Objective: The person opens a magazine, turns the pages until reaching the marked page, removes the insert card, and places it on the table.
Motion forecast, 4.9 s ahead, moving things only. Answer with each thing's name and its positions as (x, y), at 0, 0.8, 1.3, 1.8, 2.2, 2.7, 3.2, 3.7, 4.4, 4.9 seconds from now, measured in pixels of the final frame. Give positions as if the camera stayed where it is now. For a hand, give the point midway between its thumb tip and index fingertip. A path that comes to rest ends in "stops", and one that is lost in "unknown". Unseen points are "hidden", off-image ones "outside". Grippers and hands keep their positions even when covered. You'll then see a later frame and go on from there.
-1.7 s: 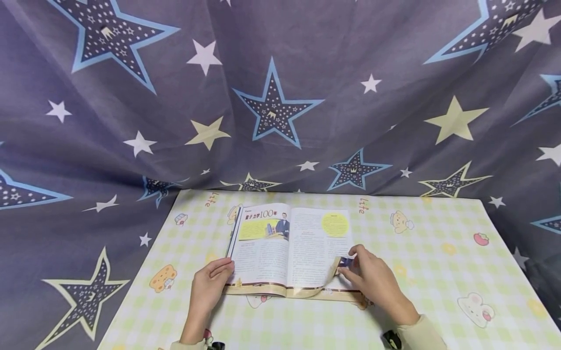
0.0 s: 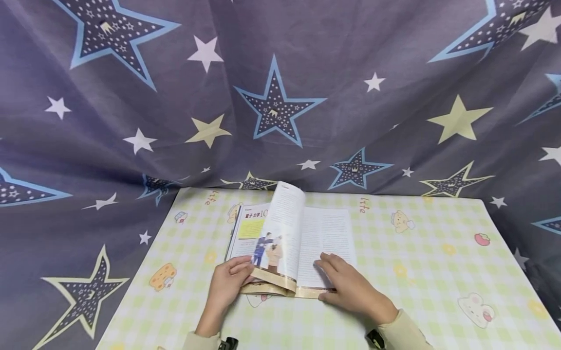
left hand: (247, 261) (219, 267) (213, 264) (219, 261) (239, 257) (272, 254) (295, 259) (258, 257) (217, 268) (215, 266)
right hand: (309, 276) (314, 281) (314, 286) (329, 275) (332, 263) (319, 262) (308, 268) (312, 274) (310, 284) (316, 284)

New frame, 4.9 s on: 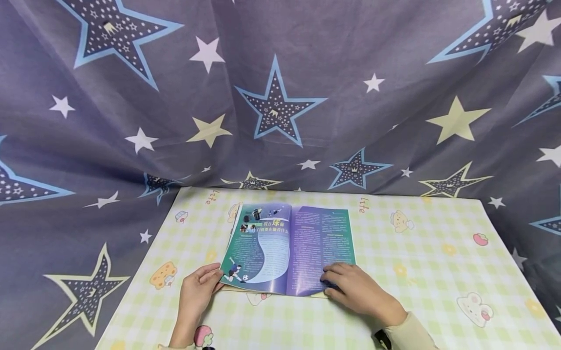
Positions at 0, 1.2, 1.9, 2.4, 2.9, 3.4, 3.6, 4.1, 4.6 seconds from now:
left hand: (215, 265) (265, 252) (279, 256) (229, 260) (219, 265) (218, 261) (223, 259) (247, 253) (277, 251)
right hand: (316, 283) (316, 256) (308, 262) (306, 281) (308, 282) (323, 276) (332, 269) (329, 256) (313, 259)

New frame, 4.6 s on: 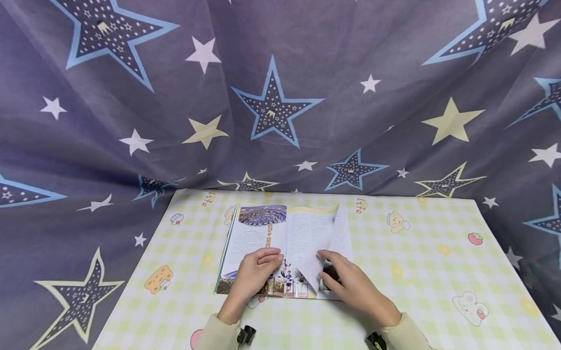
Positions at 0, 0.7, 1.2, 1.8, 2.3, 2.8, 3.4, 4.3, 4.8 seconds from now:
left hand: (275, 253) (275, 257) (230, 261) (209, 266) (210, 263) (215, 261) (223, 259) (282, 256) (307, 260)
right hand: (311, 261) (305, 264) (306, 281) (312, 283) (298, 283) (300, 284) (322, 270) (319, 256) (316, 258)

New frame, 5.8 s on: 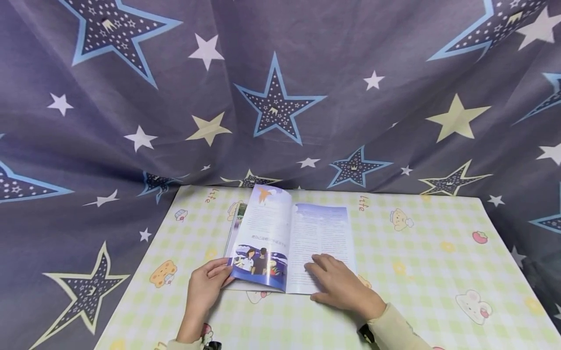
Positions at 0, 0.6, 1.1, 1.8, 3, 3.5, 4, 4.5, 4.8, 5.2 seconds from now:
left hand: (225, 262) (212, 263) (233, 254) (286, 250) (217, 258) (224, 255) (244, 250) (278, 249) (284, 253) (248, 255)
right hand: (301, 279) (321, 274) (335, 262) (305, 267) (302, 280) (320, 274) (330, 253) (310, 253) (303, 257) (301, 263)

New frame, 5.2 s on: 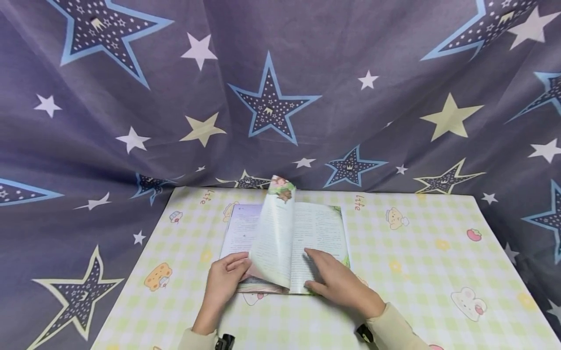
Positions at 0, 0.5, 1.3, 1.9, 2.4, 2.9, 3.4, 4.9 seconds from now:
left hand: (244, 257) (214, 262) (214, 256) (247, 247) (273, 247) (273, 252) (234, 255) (215, 255)
right hand: (298, 263) (292, 277) (320, 266) (315, 250) (301, 257) (298, 257) (296, 267) (301, 278)

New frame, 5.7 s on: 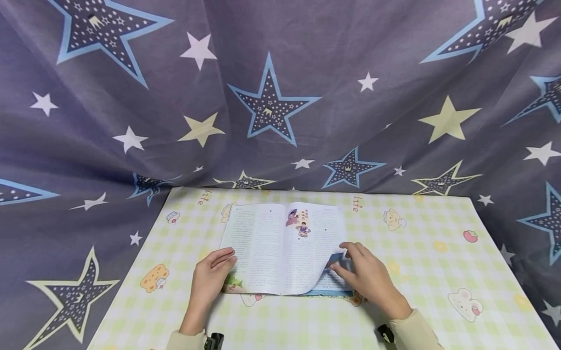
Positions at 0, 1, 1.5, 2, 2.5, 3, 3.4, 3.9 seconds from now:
left hand: (228, 252) (277, 255) (239, 256) (212, 261) (208, 256) (215, 254) (235, 247) (279, 246)
right hand: (327, 255) (295, 256) (293, 268) (290, 280) (305, 279) (325, 263) (322, 252) (307, 253)

